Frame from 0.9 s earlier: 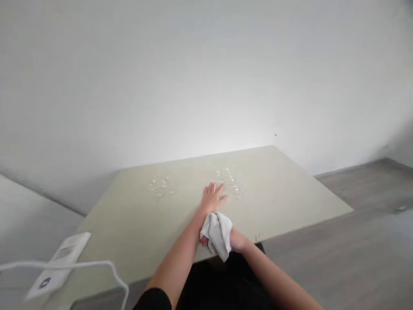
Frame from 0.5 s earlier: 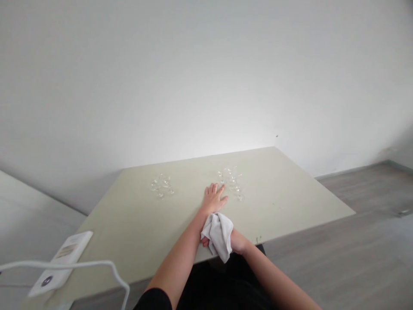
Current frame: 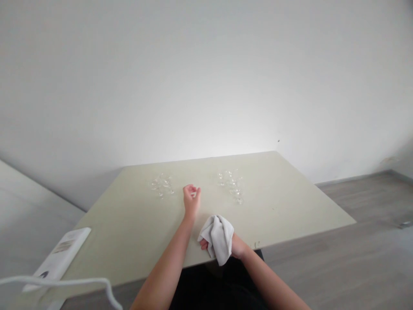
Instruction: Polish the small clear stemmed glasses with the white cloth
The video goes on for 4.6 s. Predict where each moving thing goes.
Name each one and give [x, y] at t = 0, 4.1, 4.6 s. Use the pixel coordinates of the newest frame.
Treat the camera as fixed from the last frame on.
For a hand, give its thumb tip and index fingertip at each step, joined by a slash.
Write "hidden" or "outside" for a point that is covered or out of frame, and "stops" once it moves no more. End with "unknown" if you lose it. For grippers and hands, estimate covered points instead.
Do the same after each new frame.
white cloth: [217, 238] [207, 229] [212, 223]
left hand: [199, 189]/[192, 186] [212, 210]/[212, 214] [209, 210]/[210, 210]
right hand: [212, 239]/[206, 245] [218, 224]/[215, 210] [218, 222]/[215, 206]

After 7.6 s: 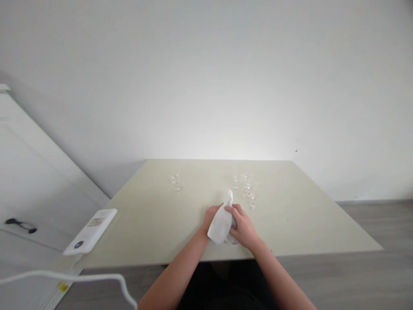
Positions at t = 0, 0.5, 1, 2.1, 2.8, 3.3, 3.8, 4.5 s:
white cloth: [221, 224] [221, 222] [231, 223] hidden [233, 229] [235, 226] [231, 219] [225, 228]
small clear stemmed glass: hidden hidden hidden [227, 219] [226, 218] [225, 215] [220, 205] [223, 206]
left hand: [225, 213]/[226, 212] [224, 214]/[223, 214] [221, 210]/[219, 208] [227, 215]/[229, 214] [225, 213]/[225, 213] [224, 213]/[225, 212] [220, 203]/[223, 202] [223, 207]/[223, 201]

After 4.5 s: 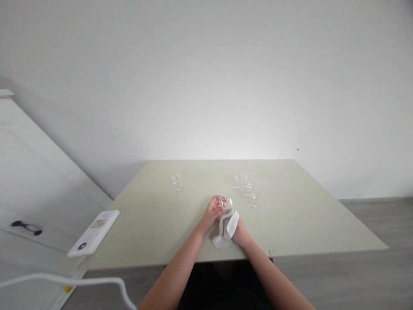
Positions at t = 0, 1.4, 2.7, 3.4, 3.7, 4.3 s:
white cloth: [226, 228] [229, 232] [227, 234] [227, 235] [236, 220] [229, 228]
small clear stemmed glass: [225, 206] [227, 209] [225, 208] [224, 208] [215, 204] [219, 201]
left hand: [224, 207]/[225, 201] [223, 206]/[227, 198] [225, 210]/[227, 200] [226, 210]/[227, 200] [208, 196]/[213, 192] [215, 203]/[217, 190]
right hand: [223, 222]/[220, 215] [225, 225]/[222, 218] [224, 225]/[221, 221] [224, 227]/[220, 221] [233, 214]/[228, 215] [226, 221]/[230, 207]

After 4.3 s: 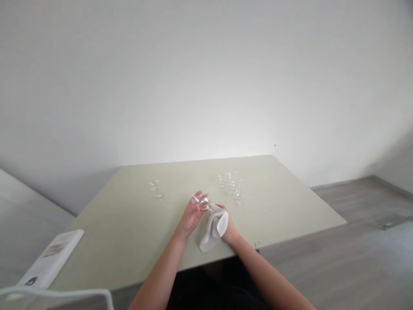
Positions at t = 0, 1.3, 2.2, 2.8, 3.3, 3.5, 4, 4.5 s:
white cloth: [214, 229] [214, 231] [213, 232] [218, 225] [219, 221] [219, 219] [210, 213] [205, 209]
small clear stemmed glass: [203, 203] [225, 185] stops
small clear stemmed glass: [155, 188] [155, 188] [155, 188] [155, 188] [155, 188] [155, 188] [159, 191] [195, 203]
left hand: [198, 206]/[200, 192] [222, 201]/[221, 200] [222, 206]/[225, 202] [211, 195]/[217, 193] [170, 186]/[142, 180] [164, 187]/[132, 182] [168, 186]/[154, 179] [201, 207]/[197, 192]
right hand: [211, 222]/[214, 208] [215, 223]/[215, 220] [215, 223]/[213, 221] [215, 221]/[212, 216] [218, 217]/[218, 209] [219, 212]/[217, 209] [214, 207]/[210, 205] [208, 200]/[201, 202]

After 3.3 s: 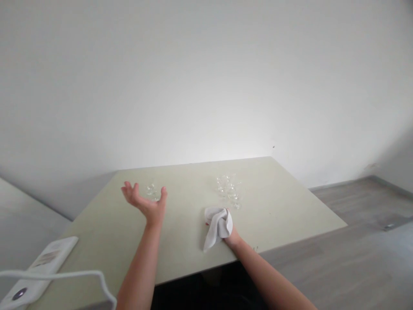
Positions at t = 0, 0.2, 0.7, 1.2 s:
white cloth: [217, 226] [217, 224] [209, 218] [204, 214]
small clear stemmed glass: [152, 192] [152, 192] [156, 196] [193, 208]
left hand: [168, 191]/[138, 185] [162, 191]/[129, 187] [166, 191]/[151, 183] [199, 211]/[195, 196]
right hand: [217, 222]/[217, 214] [217, 217]/[215, 213] [212, 212]/[209, 210] [206, 204]/[199, 207]

